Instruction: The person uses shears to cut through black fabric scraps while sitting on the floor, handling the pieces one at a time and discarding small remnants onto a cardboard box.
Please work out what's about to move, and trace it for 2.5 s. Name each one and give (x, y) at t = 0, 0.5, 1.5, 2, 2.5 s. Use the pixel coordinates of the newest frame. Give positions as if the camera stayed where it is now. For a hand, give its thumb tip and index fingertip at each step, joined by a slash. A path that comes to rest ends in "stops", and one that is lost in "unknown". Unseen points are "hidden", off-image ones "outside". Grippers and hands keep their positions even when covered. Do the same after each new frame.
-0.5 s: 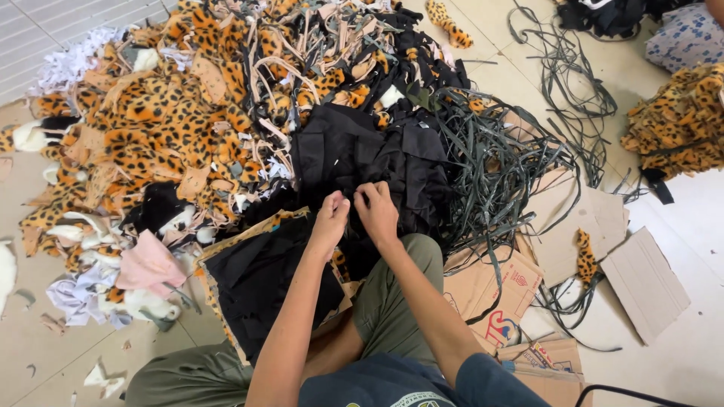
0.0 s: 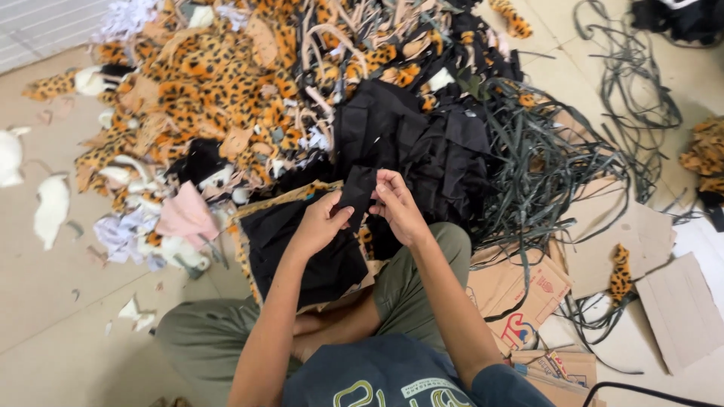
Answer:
small black fabric piece: (358, 192) (305, 229) (323, 240) (310, 234) (309, 233)
left hand: (350, 210)/(348, 202) (296, 231)/(306, 222) (312, 262)/(313, 248) (307, 241)/(288, 217) (316, 249)/(297, 221)
right hand: (378, 185)/(376, 176) (314, 224)/(304, 191) (338, 231)/(338, 231) (324, 212)/(315, 202) (308, 233)/(307, 205)

